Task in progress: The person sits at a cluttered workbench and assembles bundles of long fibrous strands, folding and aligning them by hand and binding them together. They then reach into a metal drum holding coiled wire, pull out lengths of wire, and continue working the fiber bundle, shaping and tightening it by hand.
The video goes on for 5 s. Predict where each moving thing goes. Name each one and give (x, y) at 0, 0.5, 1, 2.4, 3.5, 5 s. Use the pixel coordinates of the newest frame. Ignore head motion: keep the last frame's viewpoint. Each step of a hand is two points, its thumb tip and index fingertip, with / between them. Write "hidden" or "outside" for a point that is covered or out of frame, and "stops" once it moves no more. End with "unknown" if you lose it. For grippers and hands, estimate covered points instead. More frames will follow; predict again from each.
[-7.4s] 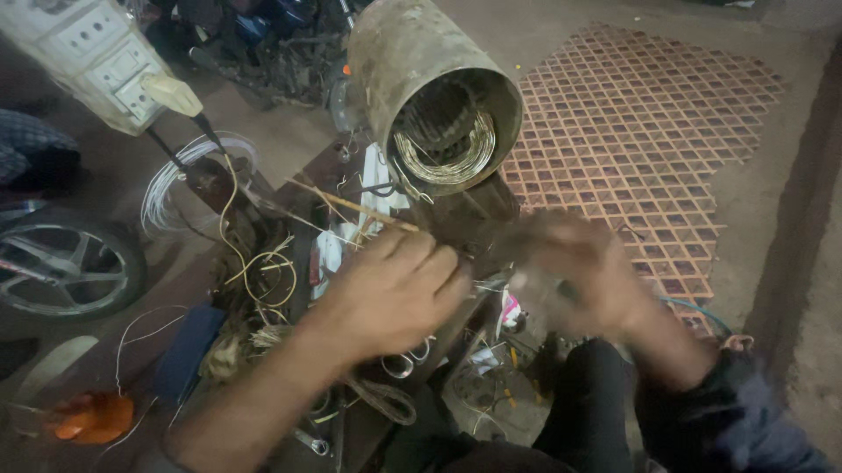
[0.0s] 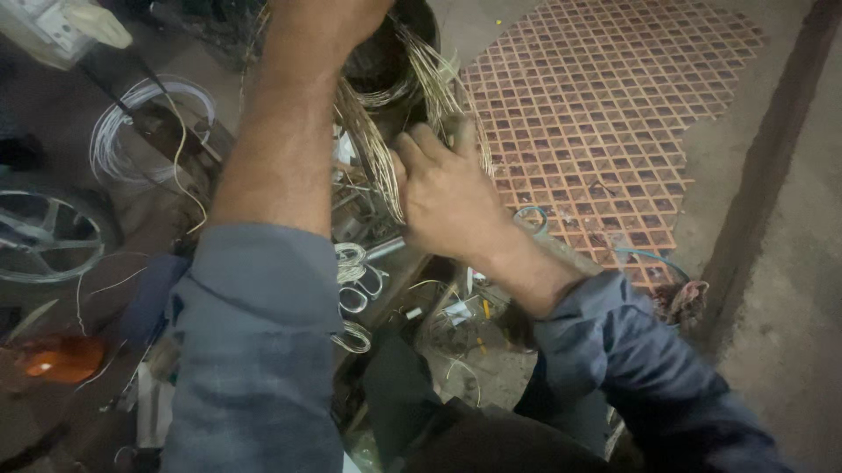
bundle of long pale golden wire strands: (428, 138) (445, 160) (440, 152) (470, 38) (489, 52) (488, 225)
right hand: (404, 199)/(400, 157) (434, 221)/(431, 170) (439, 199)/(432, 168) (470, 78)/outside (497, 106)/(513, 101) (485, 288)/(481, 269)

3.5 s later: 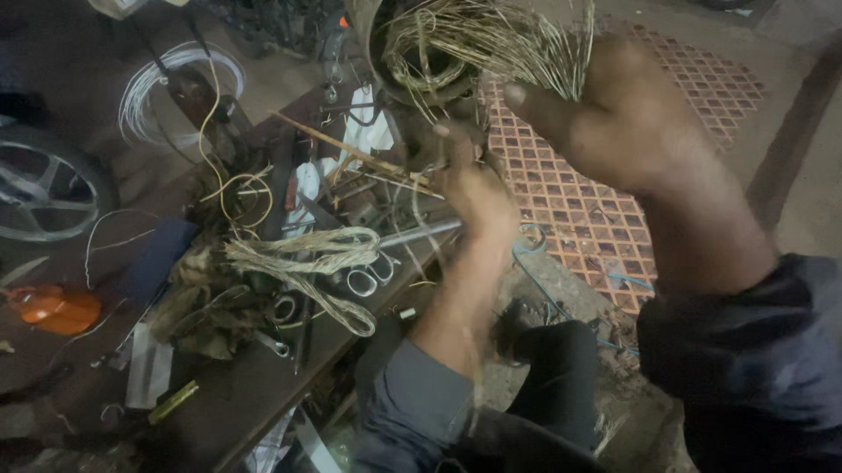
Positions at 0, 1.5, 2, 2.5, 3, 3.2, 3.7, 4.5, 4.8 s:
bundle of long pale golden wire strands: (533, 53) (508, 220) (490, 247) (446, 240) (439, 281) (437, 289) (415, 302) (435, 285) (516, 247)
left hand: (440, 124)/(456, 124) (515, 276)/(518, 256) (477, 241)/(504, 261) (447, 249)/(455, 275) (441, 333)/(443, 339) (427, 369)/(431, 373) (418, 357)/(432, 382) (469, 341)/(470, 332) (511, 345)/(513, 340)
right hand: (533, 104)/(547, 102) (497, 281)/(497, 262) (504, 340)/(510, 308) (531, 315)/(521, 279) (470, 191)/(453, 169) (470, 363)/(458, 338) (477, 368)/(463, 338) (483, 358)/(465, 275) (489, 257)/(495, 228)

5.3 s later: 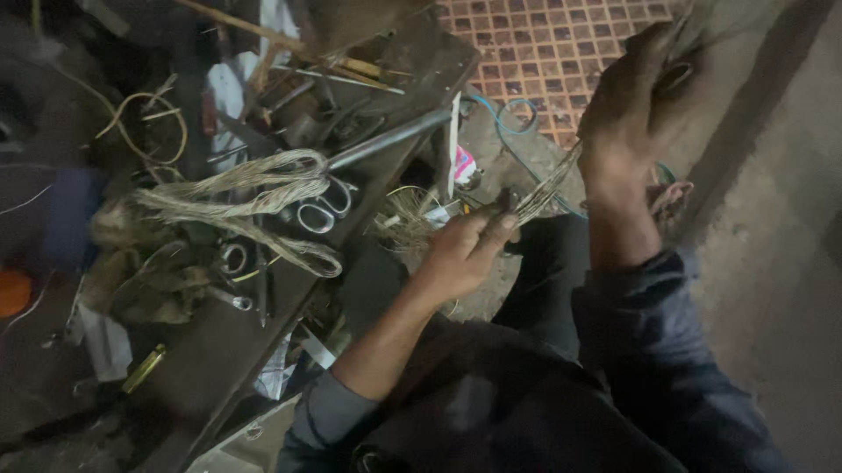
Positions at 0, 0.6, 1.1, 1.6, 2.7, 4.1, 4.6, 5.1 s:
bundle of long pale golden wire strands: (546, 191) (522, 182) (556, 216) (521, 256) (548, 154) (415, 91) (434, 79) (420, 76)
left hand: (516, 221)/(518, 220) (506, 195)/(496, 224) (546, 221)/(535, 226) (478, 266)/(476, 259) (506, 185)/(527, 108) (412, 40)/(440, 66) (468, 104)/(482, 154) (462, 77)/(482, 62)
right hand: (654, 45)/(634, 64) (742, 141)/(760, 160) (553, 223)/(558, 187) (567, 262)/(565, 246) (579, 213)/(561, 220) (514, 223)/(516, 223) (497, 229)/(487, 231) (492, 215)/(480, 213)

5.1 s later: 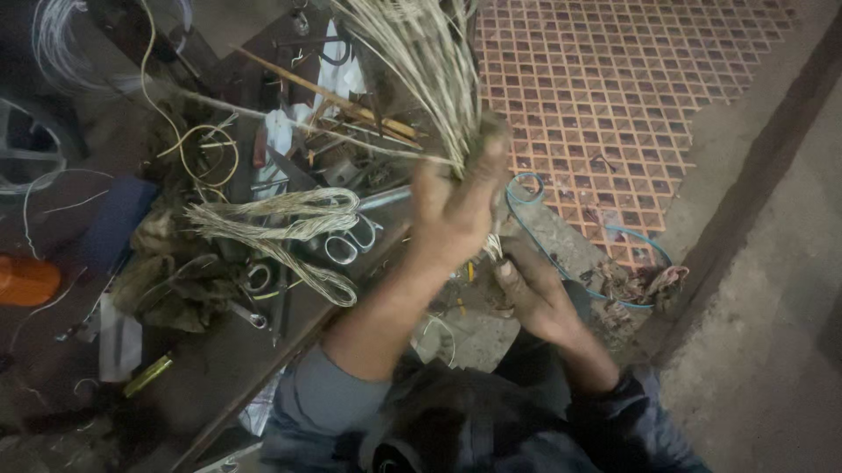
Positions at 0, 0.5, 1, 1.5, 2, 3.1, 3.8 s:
bundle of long pale golden wire strands: (454, 138) (488, 135) (522, 173) (507, 177) (565, 200) (570, 212) (568, 211)
left hand: (495, 141)/(510, 132) (530, 141)/(524, 121) (520, 228)/(515, 215) (513, 200)/(516, 177) (493, 216)/(483, 212) (518, 239)/(512, 224) (505, 237)/(472, 196)
right hand: (502, 266)/(490, 264) (494, 271)/(489, 278) (540, 257)/(518, 252) (531, 265)/(513, 261) (565, 255)/(540, 267) (574, 244)/(540, 253) (572, 248)/(541, 258)

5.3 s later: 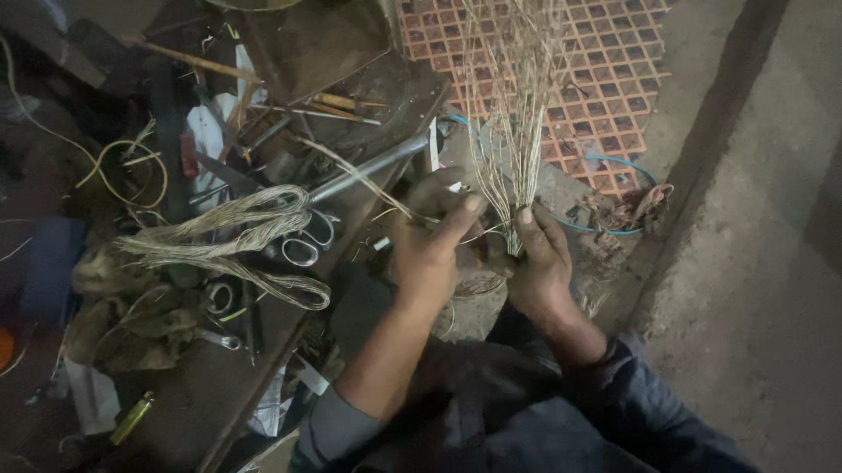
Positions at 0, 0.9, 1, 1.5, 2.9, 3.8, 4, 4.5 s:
left hand: (472, 205)/(462, 183) (472, 206)/(465, 201) (480, 207)/(475, 195) (482, 193)/(480, 184) (471, 200)/(472, 184) (487, 204)/(484, 190) (490, 199)/(484, 188) (470, 202)/(473, 194)

